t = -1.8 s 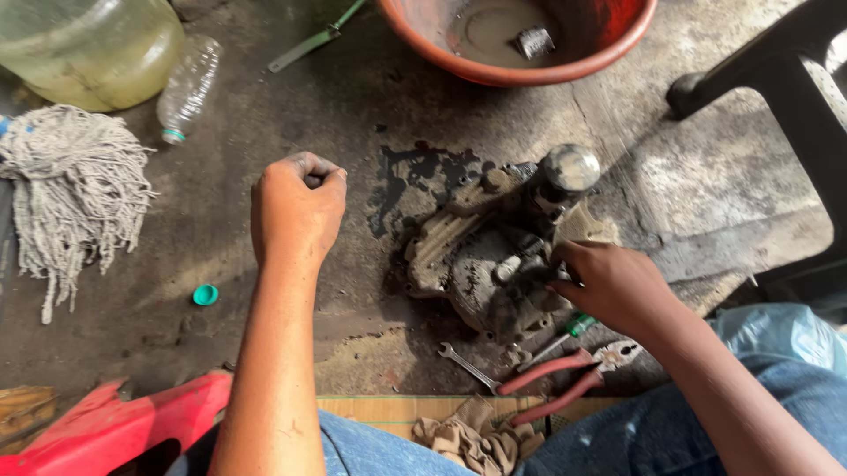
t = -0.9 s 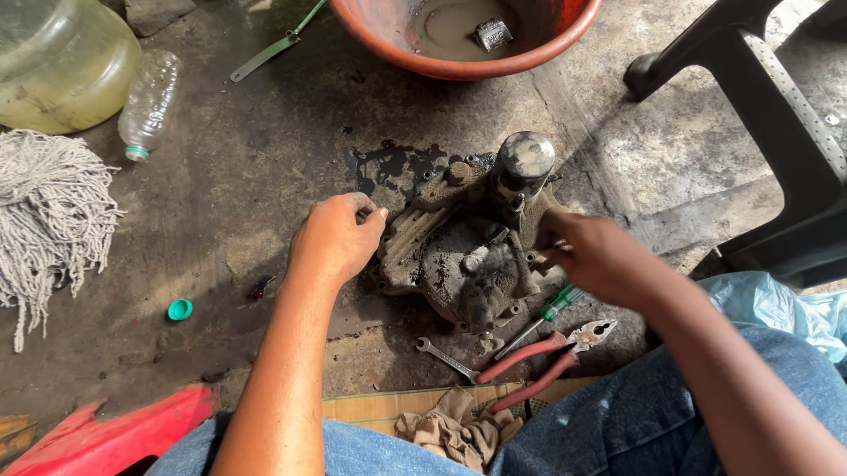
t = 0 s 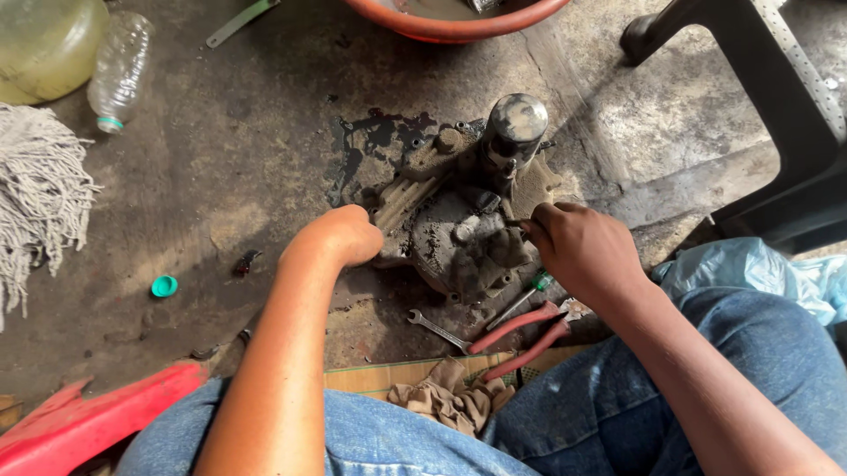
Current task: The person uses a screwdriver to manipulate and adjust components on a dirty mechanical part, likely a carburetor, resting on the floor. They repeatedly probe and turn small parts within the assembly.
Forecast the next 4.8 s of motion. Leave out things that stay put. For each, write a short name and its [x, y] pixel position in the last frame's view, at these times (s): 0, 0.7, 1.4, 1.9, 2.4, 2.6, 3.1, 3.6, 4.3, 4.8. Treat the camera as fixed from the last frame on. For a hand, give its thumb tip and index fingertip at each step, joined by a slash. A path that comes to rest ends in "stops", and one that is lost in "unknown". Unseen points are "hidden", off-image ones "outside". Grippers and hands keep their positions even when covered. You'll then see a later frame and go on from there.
small flat metal scraper blade: [517, 225] [528, 240] [536, 233] [549, 215] [519, 226] [526, 236] [515, 216] [518, 227] [530, 232] [526, 230]
left hand: [359, 240]/[359, 232] [360, 239]/[359, 229] [358, 243]/[361, 237] [363, 240]/[362, 232] [362, 240]/[362, 233] [365, 239]/[362, 234] [368, 242]/[365, 237] [377, 239]/[370, 228] [383, 234]/[371, 236] [386, 232]/[365, 230]
right hand: [527, 224]/[545, 233] [541, 246]/[555, 265] [544, 227]/[567, 248] [565, 210]/[568, 217] [543, 246]/[513, 220] [557, 265]/[528, 230] [540, 254]/[523, 226] [541, 265]/[519, 233] [553, 250]/[533, 224] [550, 253]/[515, 210]

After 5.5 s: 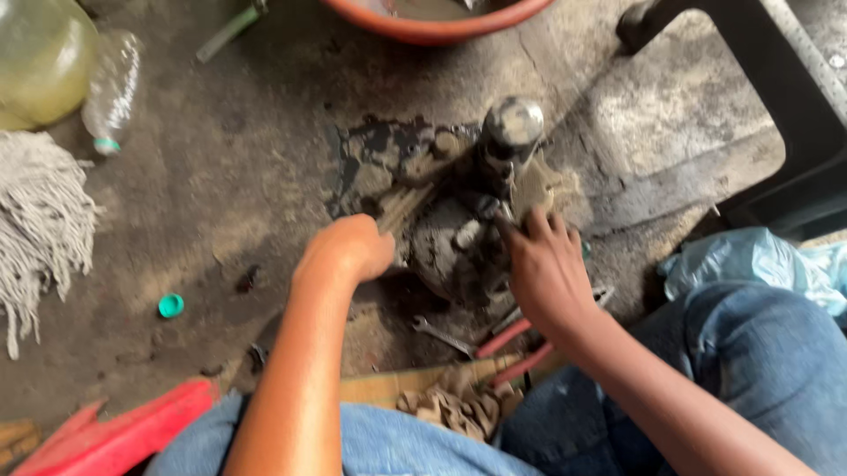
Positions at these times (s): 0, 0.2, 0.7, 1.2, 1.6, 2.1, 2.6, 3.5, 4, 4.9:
small flat metal scraper blade: [503, 216] [514, 226] [514, 215] [511, 207] [511, 214] [506, 214] [509, 207] [510, 194] [510, 194] [490, 199]
right hand: [526, 255]/[501, 219] [521, 238]/[531, 217] [531, 229]/[530, 210] [531, 217]/[535, 199] [529, 221]/[524, 208] [520, 217]/[530, 215] [511, 201]/[525, 215] [524, 210]/[530, 220] [521, 214]/[529, 218] [517, 203]/[524, 213]

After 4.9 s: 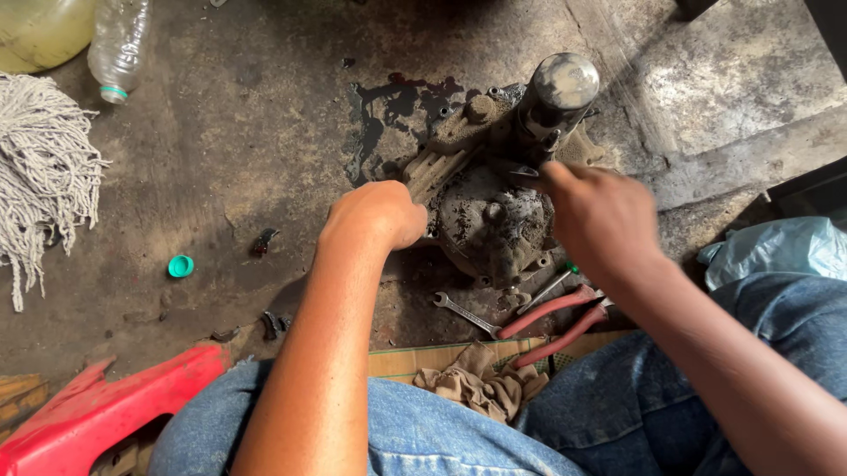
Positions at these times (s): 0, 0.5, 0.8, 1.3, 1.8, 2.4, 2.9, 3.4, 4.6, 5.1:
small flat metal scraper blade: [525, 173] [519, 172] [526, 178] [538, 165] [520, 168] [518, 174] [518, 172] [517, 169] [553, 177] [539, 184]
left hand: [406, 217]/[392, 218] [407, 216]/[390, 217] [396, 224]/[391, 222] [399, 223]/[395, 223] [412, 219]/[400, 227] [422, 220]/[405, 226] [424, 213]/[400, 218] [411, 230]/[406, 227] [410, 238]/[404, 237] [402, 238]/[398, 237]
right hand: [555, 178]/[561, 190] [549, 205]/[545, 198] [541, 220]/[543, 209] [557, 167]/[549, 173] [544, 177]/[537, 185] [539, 208]/[531, 210] [521, 204]/[530, 205] [533, 197]/[511, 178] [589, 197]/[563, 181] [570, 210]/[530, 182]

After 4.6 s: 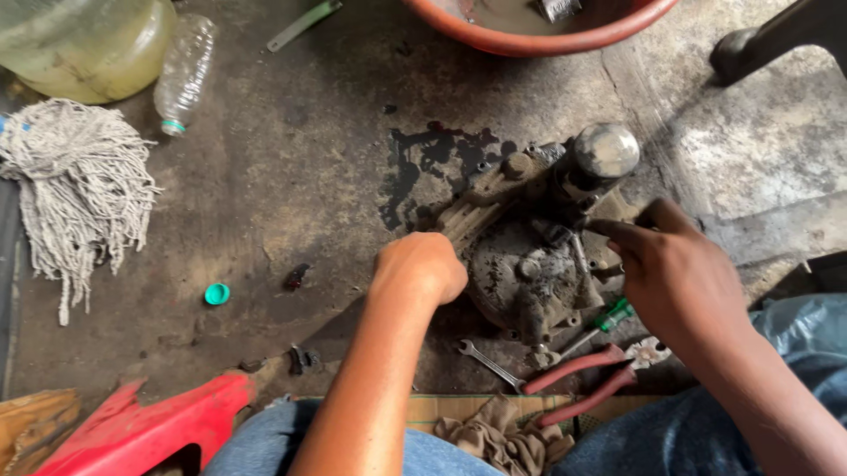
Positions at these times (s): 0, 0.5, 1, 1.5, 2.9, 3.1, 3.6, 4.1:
small flat metal scraper blade: [588, 226] [571, 230] [576, 228] [570, 233] [584, 239] [592, 225] stops
left hand: [441, 274]/[433, 272] [433, 274]/[428, 271] [437, 269]/[428, 267] [437, 270]/[429, 264] [439, 266]/[428, 265] [443, 264]/[432, 262] [446, 261]/[428, 264] [449, 259]/[429, 261]
right hand: [623, 248]/[597, 231] [602, 258]/[562, 227] [581, 245]/[581, 227] [570, 256]/[569, 233] [572, 255]/[593, 237] [581, 237]/[600, 214] [595, 246]/[601, 215] [610, 233]/[608, 233]

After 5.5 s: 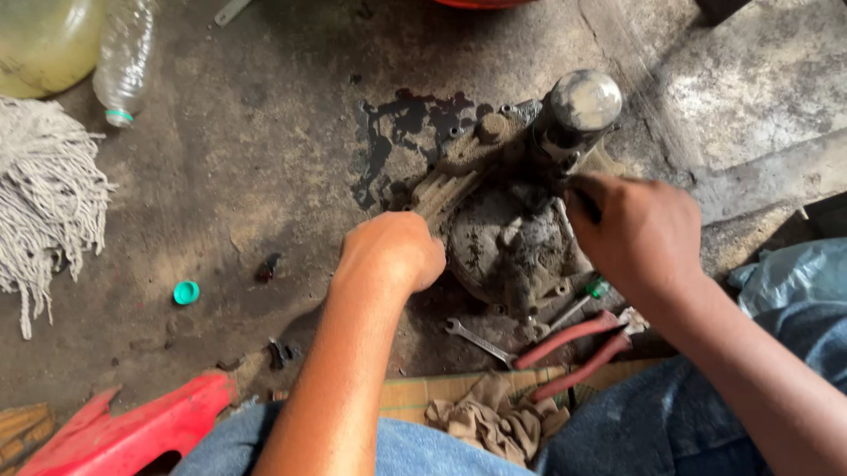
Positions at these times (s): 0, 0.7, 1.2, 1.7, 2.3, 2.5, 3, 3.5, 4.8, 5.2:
small flat metal scraper blade: [580, 198] [572, 205] [574, 204] [565, 208] [557, 209] [543, 218] [560, 193] [553, 182] [546, 218] [544, 217]
small clump of black grime: hidden hidden hidden hidden hidden hidden [548, 174] [541, 164] [523, 204] [526, 200]
left hand: [431, 246]/[407, 251] [429, 244]/[407, 248] [422, 250]/[408, 253] [423, 250]/[408, 251] [423, 251]/[413, 249] [430, 218]/[414, 225] [542, 203]/[540, 193] [540, 180]/[542, 170] [529, 218]/[527, 207] [529, 211]/[521, 198]
right hand: [570, 190]/[576, 195] [565, 204]/[579, 217] [567, 199]/[575, 202] [558, 202]/[572, 213] [547, 200]/[558, 209] [548, 222]/[561, 232] [575, 209]/[557, 210] [551, 219]/[533, 205] [553, 250]/[558, 227] [551, 252]/[551, 227]

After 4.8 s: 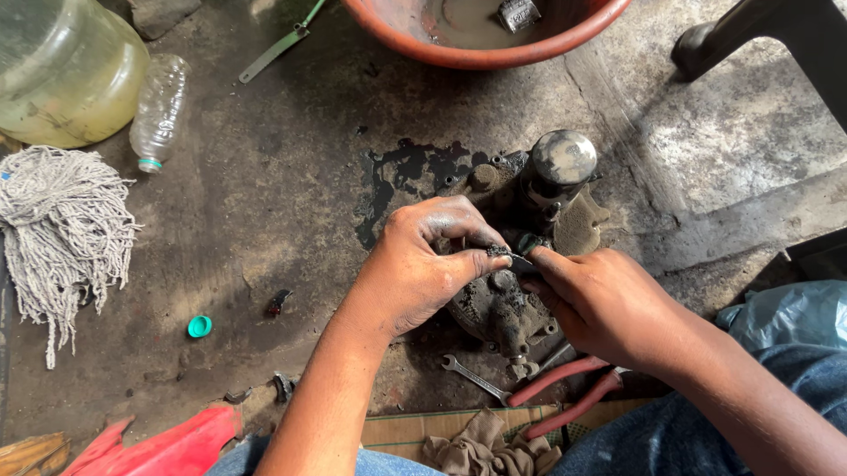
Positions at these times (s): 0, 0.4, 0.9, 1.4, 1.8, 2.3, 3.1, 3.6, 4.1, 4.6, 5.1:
small flat metal scraper blade: [521, 263] [521, 261] [506, 271] [504, 268] [521, 283] [608, 223] [586, 247] [551, 274] [558, 266] [543, 257] [536, 263]
small clump of black grime: [498, 251] [501, 247] hidden hidden hidden [278, 224] stops
left hand: [502, 265]/[500, 254] [502, 258]/[495, 246] [323, 201]/[279, 199] [332, 222]/[281, 188] [385, 230]/[359, 170] [385, 222]/[365, 184] [405, 211]/[392, 189] [405, 215]/[397, 194] [401, 221]/[386, 195] [403, 216]/[392, 196] [397, 214]/[387, 195]
right hand: [532, 292]/[536, 270] [531, 293]/[532, 269] [529, 293]/[534, 277] [517, 287]/[533, 283] [517, 297]/[539, 306] [617, 215]/[622, 225] [601, 250]/[610, 250] [558, 276]/[575, 282] [551, 256]/[592, 288] [537, 256]/[569, 275] [530, 267]/[568, 281]

